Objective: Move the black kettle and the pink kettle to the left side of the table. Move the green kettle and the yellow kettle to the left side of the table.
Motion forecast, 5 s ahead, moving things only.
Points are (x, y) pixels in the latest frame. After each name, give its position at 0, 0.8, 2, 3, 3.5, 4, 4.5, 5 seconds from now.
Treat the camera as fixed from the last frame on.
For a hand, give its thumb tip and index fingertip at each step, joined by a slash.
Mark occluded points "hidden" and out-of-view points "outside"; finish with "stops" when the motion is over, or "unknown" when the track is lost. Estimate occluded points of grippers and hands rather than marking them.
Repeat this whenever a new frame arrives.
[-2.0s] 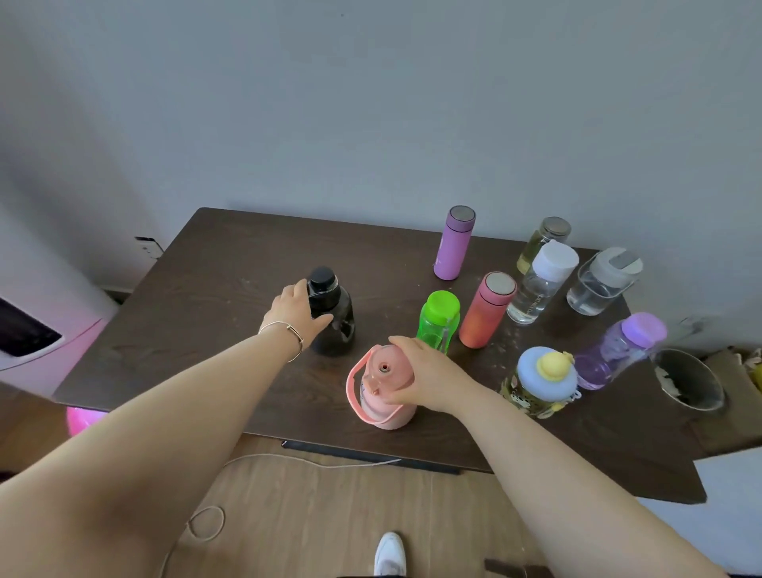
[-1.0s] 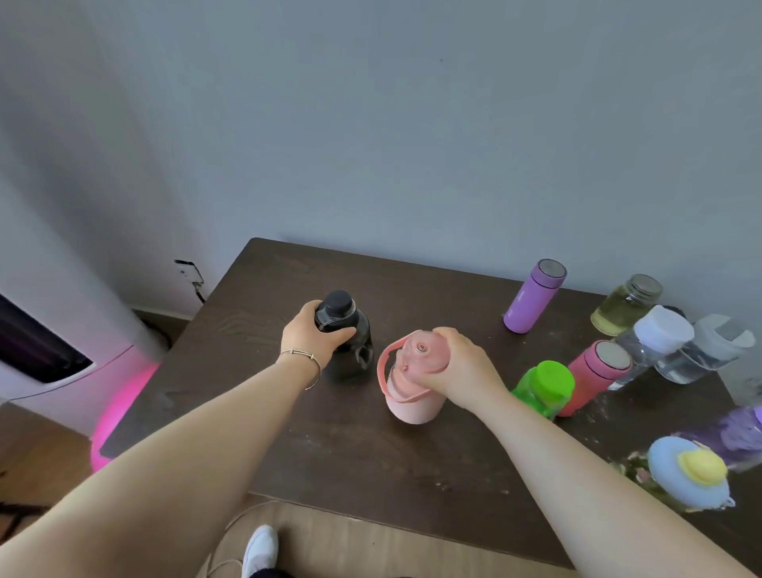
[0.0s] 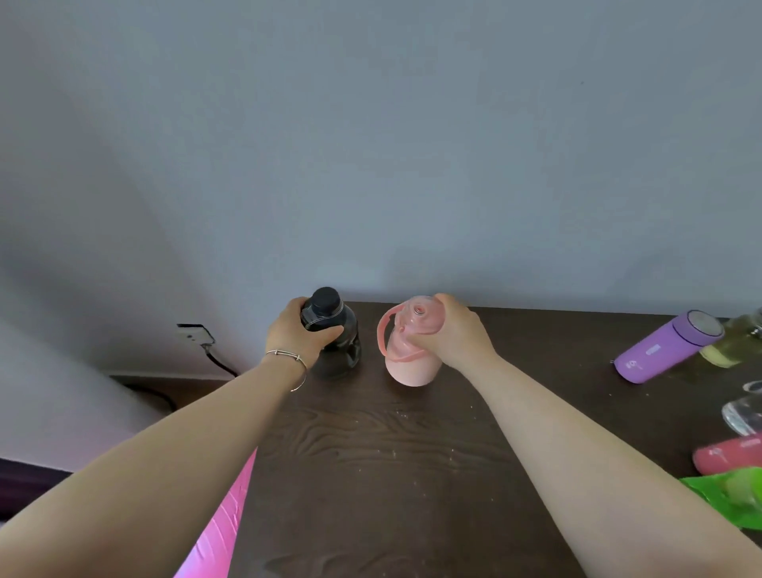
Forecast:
black jug bottle: (332, 334) (329, 306) stops
pale pink jug with handle: (413, 342) (390, 310) stops
left hand: (339, 328)/(315, 303) (335, 295)/(312, 274) (325, 336)/(310, 288) (566, 453)/(559, 384) outside/(757, 448) outside outside/(761, 470) outside/(745, 465)
right hand: (403, 333)/(425, 315) (381, 302)/(404, 278) (409, 335)/(411, 301) (661, 481)/(689, 426) outside outside outside outside

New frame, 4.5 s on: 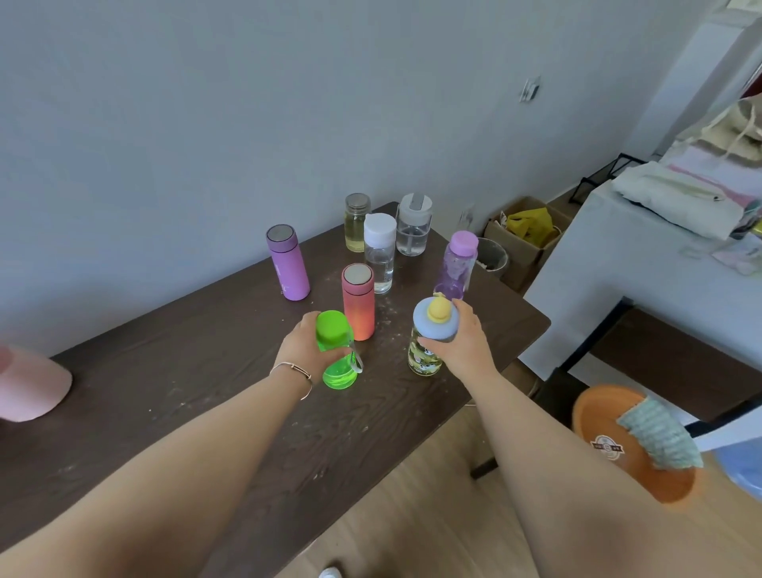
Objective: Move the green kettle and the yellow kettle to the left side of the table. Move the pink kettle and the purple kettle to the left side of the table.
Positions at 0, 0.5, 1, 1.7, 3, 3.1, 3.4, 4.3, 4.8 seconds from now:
bright green bottle: (337, 350) (324, 353) (237, 384) (1, 486) outside outside outside outside outside
patterned bottle with blue and yellow lid: (431, 336) (422, 337) (332, 347) (108, 419) outside outside outside (14, 435) (14, 435)
left hand: (349, 350)/(324, 319) (336, 346)/(306, 323) (245, 379)/(200, 361) outside outside outside outside outside (165, 451)/(148, 388)
right hand: (418, 342)/(448, 303) (410, 339)/(440, 301) (317, 354)/(339, 308) (67, 438)/(105, 369) outside outside outside (41, 452)/(45, 387) (249, 414)/(253, 358)

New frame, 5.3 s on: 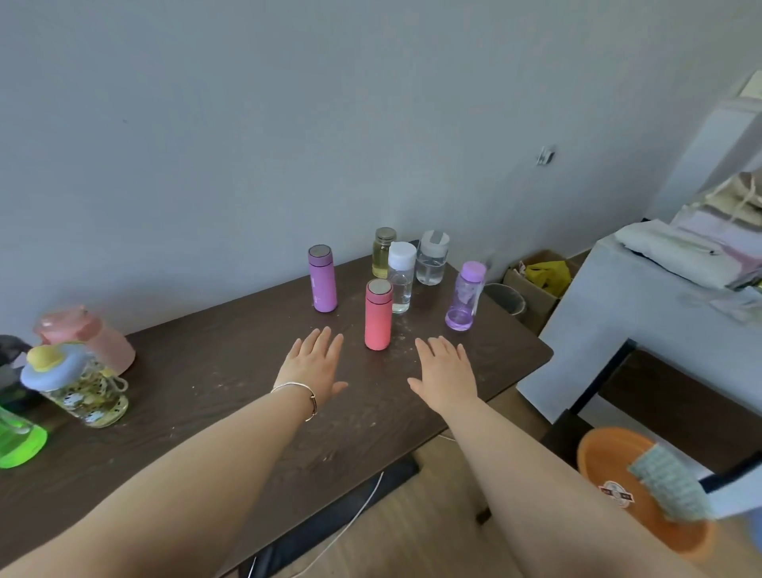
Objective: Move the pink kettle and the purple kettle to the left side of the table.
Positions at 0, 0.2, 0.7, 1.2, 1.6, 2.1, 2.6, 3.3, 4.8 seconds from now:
coral pink thermos: (379, 315) (379, 315) (379, 315) (380, 317) (379, 317) (379, 317) (356, 319) (243, 385) outside
translucent purple bottle: (466, 296) (466, 296) (466, 296) (464, 296) (463, 299) (458, 299) (419, 311) (314, 358) (62, 438)
left hand: (347, 378)/(337, 329) (370, 359)/(363, 312) (380, 313)/(370, 272) (387, 307)/(371, 275) (390, 308)/(374, 283) (389, 307)/(373, 286) (363, 309)/(349, 287) (252, 372)/(218, 356) outside
right hand: (408, 374)/(419, 334) (428, 363)/(441, 325) (444, 318)/(463, 289) (455, 288)/(479, 260) (458, 287)/(478, 263) (451, 291)/(471, 264) (411, 304)/(431, 274) (306, 361)/(317, 318) (24, 448)/(50, 397)

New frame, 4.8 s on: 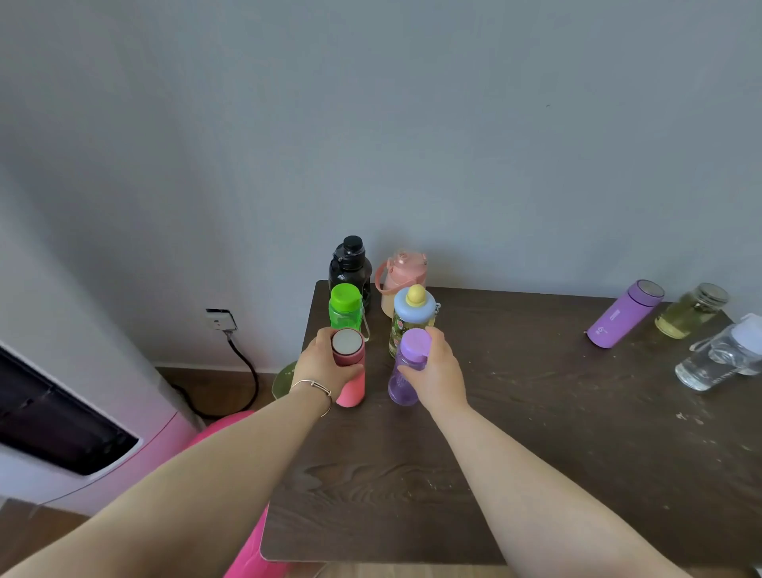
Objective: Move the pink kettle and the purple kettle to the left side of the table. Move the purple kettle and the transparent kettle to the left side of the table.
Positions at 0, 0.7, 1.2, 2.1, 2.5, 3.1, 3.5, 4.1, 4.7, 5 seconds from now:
purple thermos: (624, 313) (624, 313) (624, 313) (624, 313) (624, 313) (624, 313) (629, 316) (620, 316) (642, 325) (627, 339)
tall clear bottle with white cap: (722, 355) (722, 355) (722, 355) (722, 355) (722, 355) (722, 355) (720, 353) (714, 351) (724, 363) (714, 369)
left hand: (364, 366)/(340, 336) (365, 366)/(343, 335) (369, 352)/(348, 313) (576, 388)/(570, 337) (661, 382)/(657, 332) (662, 330)/(657, 290) (656, 314)/(646, 277) (658, 306)/(632, 286) (685, 318)/(659, 293) (676, 335)/(647, 310)
right hand: (400, 367)/(423, 333) (403, 368)/(428, 331) (410, 367)/(433, 326) (662, 412)/(672, 371) (760, 425)/outside outside (743, 348)/outside (733, 337)/outside (746, 352)/outside (741, 362)/outside

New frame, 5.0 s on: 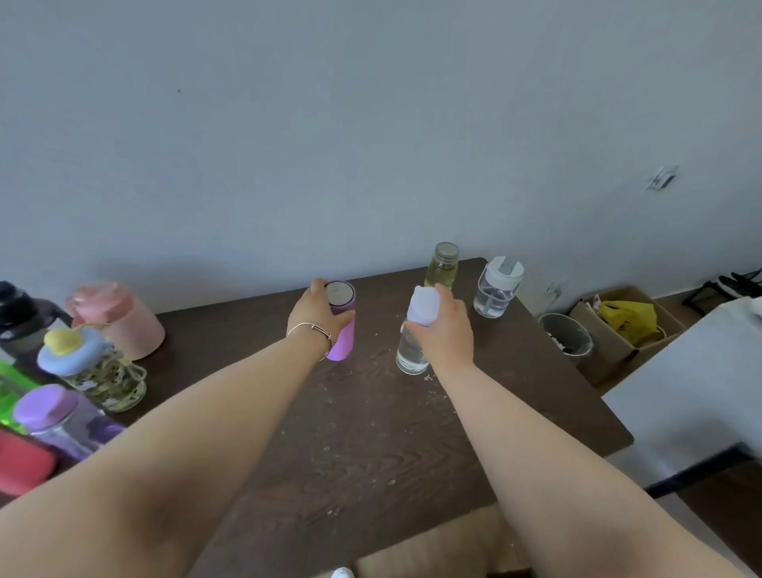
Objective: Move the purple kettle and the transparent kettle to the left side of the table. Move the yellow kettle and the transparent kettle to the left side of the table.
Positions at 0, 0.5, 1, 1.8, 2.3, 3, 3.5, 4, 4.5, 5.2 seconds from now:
purple thermos: (341, 322) (275, 394) (130, 487) outside outside outside outside outside stops
tall clear bottle with white cap: (418, 330) (367, 384) (249, 453) (26, 541) (29, 517) (33, 516) (24, 522) (34, 513) stops
left hand: (351, 311)/(328, 291) (285, 392)/(245, 368) (115, 501)/(62, 483) outside outside outside outside outside (178, 482)/(171, 420) (397, 403)/(395, 362)
right hand: (407, 323)/(433, 289) (356, 387)/(387, 325) (220, 467)/(258, 385) outside/(31, 480) outside/(28, 468) outside/(34, 469) outside/(33, 454) (102, 498)/(110, 456) (310, 455)/(327, 414) (467, 406)/(482, 376)

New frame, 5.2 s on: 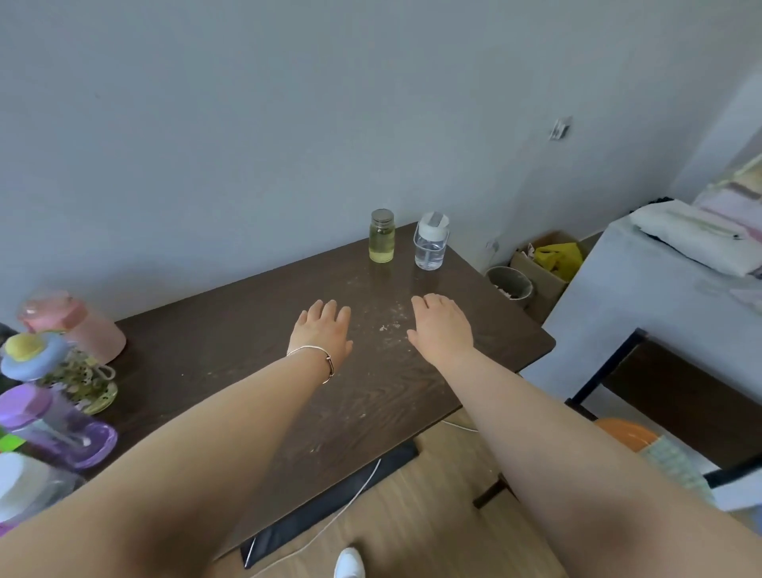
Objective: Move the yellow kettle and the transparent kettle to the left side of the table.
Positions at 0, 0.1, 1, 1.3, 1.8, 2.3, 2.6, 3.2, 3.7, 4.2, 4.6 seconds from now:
yellow glass bottle with metal lid: (381, 236) (381, 236) (381, 236) (384, 235) (382, 237) (360, 249) (342, 273) (290, 356) (179, 473) outside outside
short clear bottle with grey flip lid: (431, 241) (431, 241) (431, 241) (429, 240) (428, 239) (415, 248) (406, 273) (369, 337) (283, 414) (142, 531) outside
left hand: (350, 339)/(343, 307) (353, 331)/(348, 300) (384, 242)/(373, 221) (393, 228)/(372, 215) (393, 228)/(373, 217) (372, 235)/(351, 227) (355, 260)/(334, 249) (307, 346)/(272, 332) (192, 465)/(145, 458) outside outside
right hand: (409, 329)/(417, 304) (410, 322)/(419, 296) (428, 235)/(443, 216) (425, 237)/(445, 216) (420, 233)/(444, 217) (404, 241)/(432, 224) (392, 268)/(423, 248) (354, 342)/(381, 307) (260, 432)/(289, 380) (77, 570)/(143, 494) outside/(45, 551)

